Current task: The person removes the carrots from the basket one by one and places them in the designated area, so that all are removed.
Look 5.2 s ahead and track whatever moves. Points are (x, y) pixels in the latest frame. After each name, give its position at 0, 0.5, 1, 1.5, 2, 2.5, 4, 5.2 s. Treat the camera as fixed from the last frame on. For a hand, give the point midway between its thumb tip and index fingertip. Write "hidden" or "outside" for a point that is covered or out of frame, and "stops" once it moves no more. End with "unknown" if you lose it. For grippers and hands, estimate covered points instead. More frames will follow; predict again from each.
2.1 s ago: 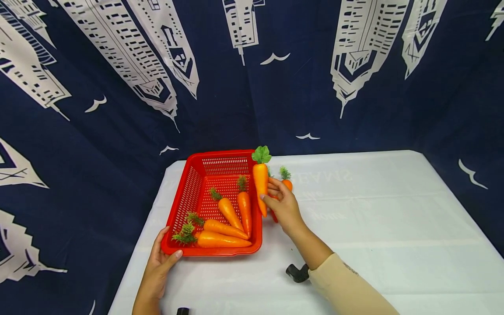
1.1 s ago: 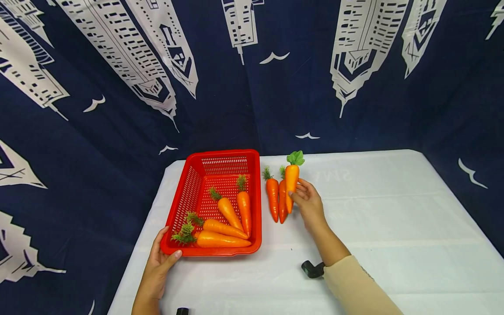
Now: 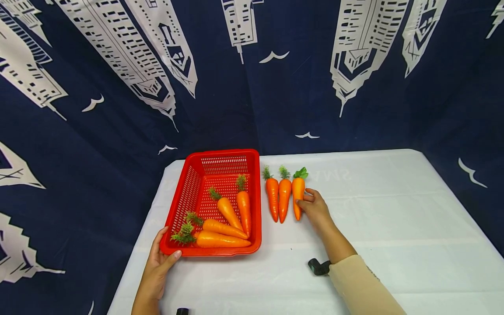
right hand: (306, 194) (306, 196) (308, 196) (312, 191) (310, 187) (303, 188) (264, 207) (241, 218)

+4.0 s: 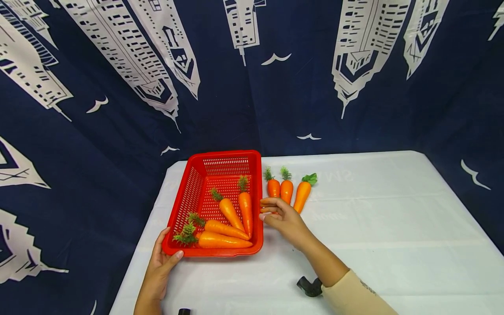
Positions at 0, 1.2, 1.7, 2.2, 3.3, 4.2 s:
right hand: (266, 208) (243, 219) (235, 218) (224, 227) (219, 237) (218, 240)

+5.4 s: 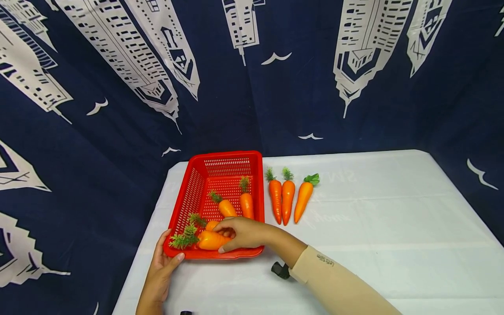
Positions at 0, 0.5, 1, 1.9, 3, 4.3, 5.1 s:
thick orange toy carrot with feathery top: (218, 241) (217, 233) (226, 218) (246, 206) (263, 200) (294, 196) (308, 197)
right hand: (221, 242) (221, 234) (228, 213) (249, 201) (270, 194) (301, 188) (318, 188)

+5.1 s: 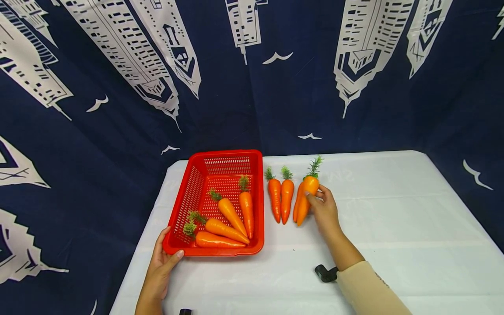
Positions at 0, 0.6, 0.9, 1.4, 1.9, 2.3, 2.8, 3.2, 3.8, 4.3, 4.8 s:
right hand: (317, 187) (326, 186) (324, 188) (320, 190) (319, 193) (319, 193) (323, 193) (326, 192) (314, 190) (304, 191) (294, 196)

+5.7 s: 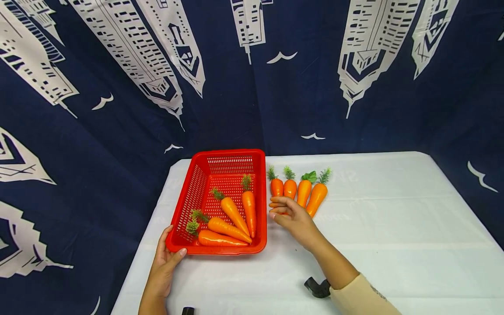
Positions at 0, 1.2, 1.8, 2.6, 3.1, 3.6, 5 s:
right hand: (276, 207) (249, 219) (237, 218) (224, 225) (220, 226) stops

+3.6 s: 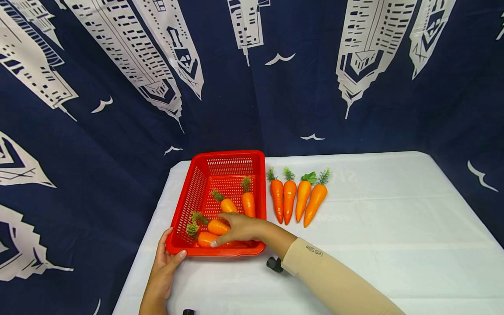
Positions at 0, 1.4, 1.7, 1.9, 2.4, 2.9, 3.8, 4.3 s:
orange toy carrot with feathery top: (222, 228) (215, 230) (214, 228) (213, 227) (215, 220) (213, 215) (219, 201) (236, 199)
right hand: (219, 229) (220, 230) (219, 229) (219, 227) (220, 221) (220, 216) (227, 204) (244, 202)

